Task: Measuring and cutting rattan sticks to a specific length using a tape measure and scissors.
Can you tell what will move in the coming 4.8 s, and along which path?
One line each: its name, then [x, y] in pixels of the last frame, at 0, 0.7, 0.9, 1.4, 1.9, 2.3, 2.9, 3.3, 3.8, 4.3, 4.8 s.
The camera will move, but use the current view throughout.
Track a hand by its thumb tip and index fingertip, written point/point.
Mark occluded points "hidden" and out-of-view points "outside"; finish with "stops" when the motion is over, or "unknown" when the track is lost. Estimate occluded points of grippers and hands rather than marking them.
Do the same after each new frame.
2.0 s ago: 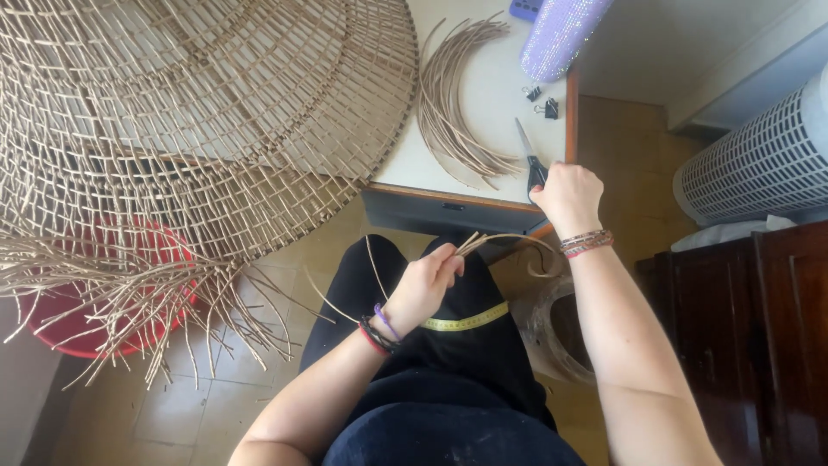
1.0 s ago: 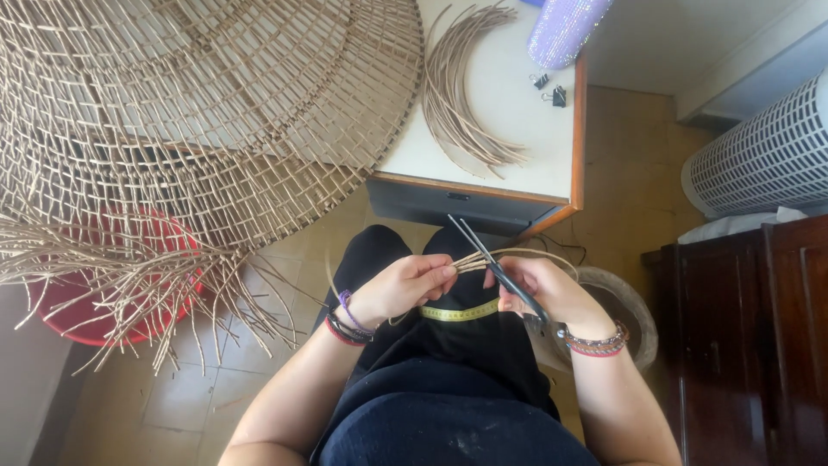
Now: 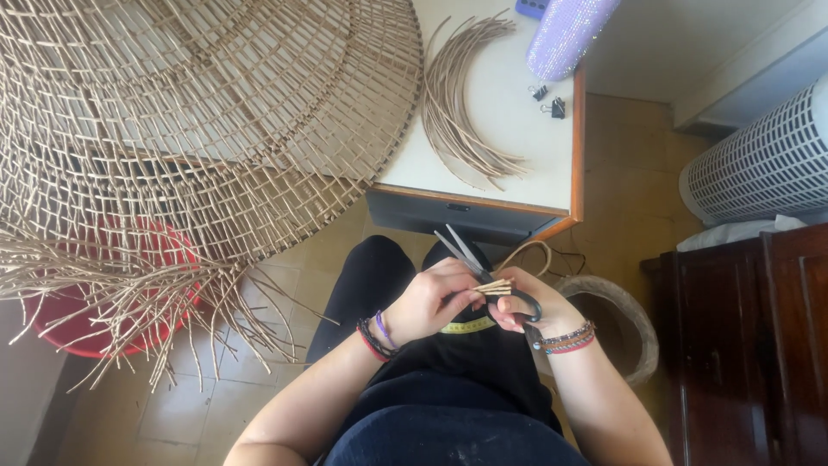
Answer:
black-handled scissors: [485, 276] [495, 287] [496, 282] [551, 177] [542, 168] [542, 168] [542, 168] [542, 168] [542, 168] [541, 160] [511, 291]
bunch of cut rattan sticks: [433, 302] [442, 307] [438, 301] [398, 271] [391, 270] [444, 279] [438, 259] [379, 251] [417, 315] [410, 292] [413, 307]
long rattan strand: [533, 243] [553, 275] [542, 275] [510, 255] [482, 253] [460, 269] [445, 268] [441, 277] [583, 239] [525, 224] [548, 227]
left hand: [484, 293]/[479, 304] [486, 306]/[489, 300] [485, 297]/[489, 292] [445, 248]/[445, 254] [436, 235]/[436, 251] [433, 227]/[454, 230] [387, 176]/[411, 197] [288, 171]/[317, 183] [492, 284]/[484, 283] [456, 257]/[459, 269] [459, 276]/[461, 291]
right hand: [496, 302]/[488, 291] [519, 318]/[484, 307] [518, 308]/[470, 287] [547, 214]/[560, 193] [500, 258]/[491, 286] [453, 264]/[453, 278] [449, 268]/[442, 284] [505, 296]/[494, 304] [500, 264]/[496, 260] [546, 194]/[563, 184] [514, 331]/[494, 306]

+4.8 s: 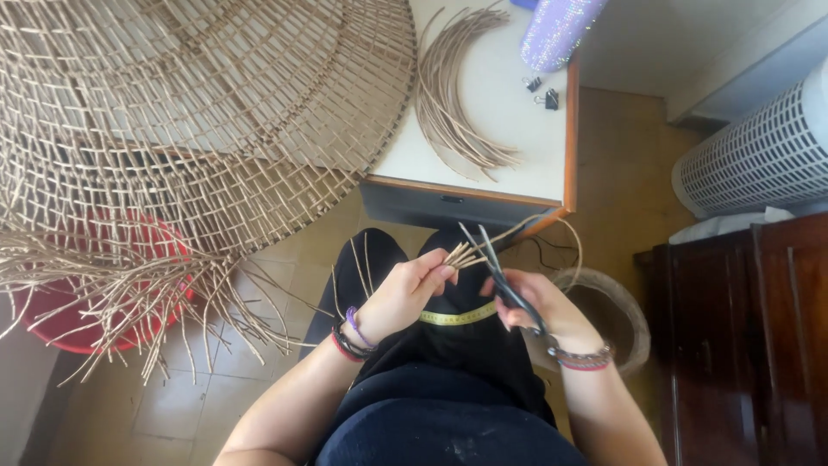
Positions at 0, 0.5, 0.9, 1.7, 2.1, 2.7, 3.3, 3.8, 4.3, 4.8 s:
black-handled scissors: [499, 280] [482, 282] [537, 178] [530, 160] stops
bunch of cut rattan sticks: [404, 298] [410, 311] [413, 293] [412, 272] [426, 277] [429, 292] [435, 296] [413, 229] [385, 266] [421, 297]
long rattan strand: [537, 217] [518, 226] [508, 259] [448, 243] [441, 262] hidden hidden [430, 246] [441, 288] [480, 248]
left hand: [449, 267]/[451, 282] [453, 290]/[451, 313] [449, 270]/[453, 291] [395, 208]/[413, 216] [417, 217]/[433, 219] [454, 243]/[467, 265] [464, 246]/[475, 266] [332, 153]/[362, 160] [327, 189]/[318, 164] [488, 271]/[474, 272]
right hand: [503, 320]/[484, 296] [481, 312]/[475, 312] [512, 219]/[539, 191] [469, 254]/[451, 272] [441, 260]/[435, 262] [466, 233]/[463, 202] [467, 234]/[461, 203] [447, 258]/[441, 283] [500, 294]/[509, 314] [490, 246]/[499, 253]

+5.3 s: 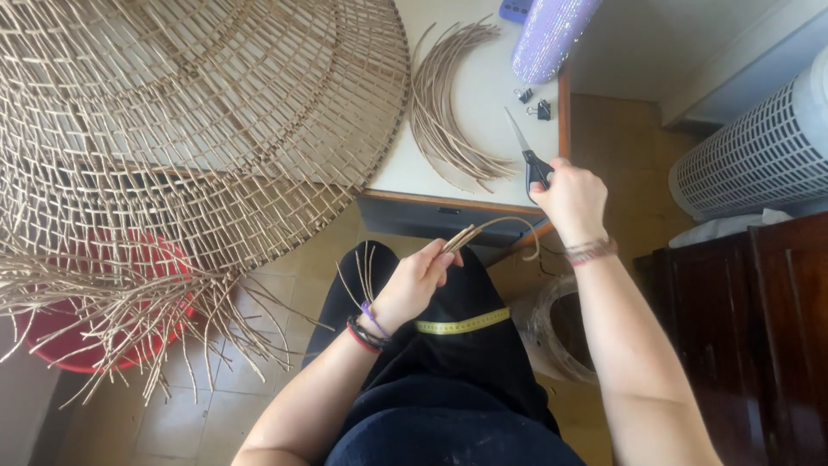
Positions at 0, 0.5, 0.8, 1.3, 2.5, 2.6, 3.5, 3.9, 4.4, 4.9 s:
black-handled scissors: [530, 158] [513, 289] [490, 286] [475, 291] [526, 172] [526, 172] [526, 172] [526, 172] [526, 172] [544, 157]
bunch of cut rattan sticks: [404, 287] [398, 300] [399, 311] [408, 321] [403, 289] [416, 285] [376, 223] [427, 279] [402, 315] [399, 299]
long rattan strand: [512, 219] [523, 239] [526, 252] [507, 237] [484, 237] [451, 244] [431, 260] [471, 250] [516, 239] [511, 221]
left hand: [449, 257]/[455, 266] [440, 273]/[448, 287] [446, 288]/[446, 304] [442, 304]/[441, 328] [394, 225]/[414, 233] [408, 227]/[424, 229] [262, 166]/[295, 165] [355, 207]/[310, 181] [484, 280]/[474, 286] [452, 263]/[455, 278]
right hand: [536, 188]/[551, 175] [516, 325]/[499, 305] [488, 323]/[476, 303] [483, 321]/[472, 319] [497, 262]/[486, 276] [463, 275]/[457, 278] [470, 290]/[465, 290] [509, 311]/[510, 323] [523, 199]/[525, 193] [539, 184]/[554, 161]

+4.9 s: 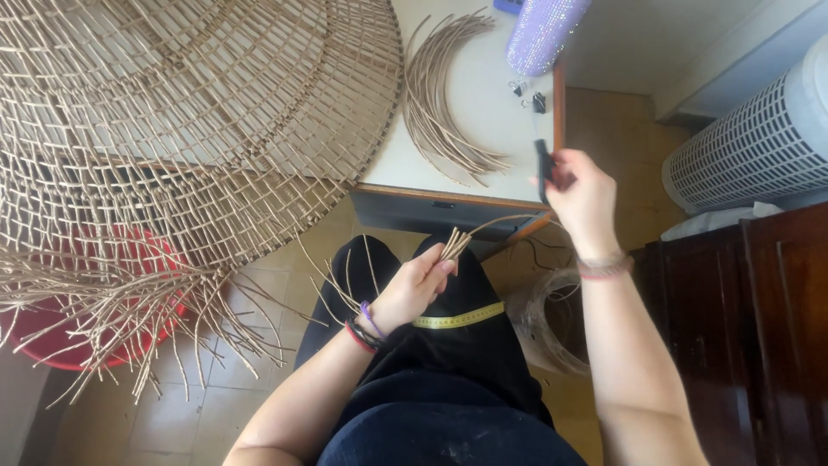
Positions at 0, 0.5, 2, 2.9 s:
black-handled scissors: [541, 153] [501, 283] [527, 153] [527, 153]
bunch of cut rattan sticks: [395, 298] [401, 312] [405, 276] [396, 183]
long rattan strand: [507, 217] [572, 223] hidden [553, 211]
left hand: [448, 261]/[451, 275] [455, 282]/[454, 298] [444, 261]/[444, 286] [394, 186]/[407, 175]
right hand: [535, 179]/[550, 157] [498, 328]/[490, 300] [479, 250]/[476, 241] [532, 212]/[510, 200]

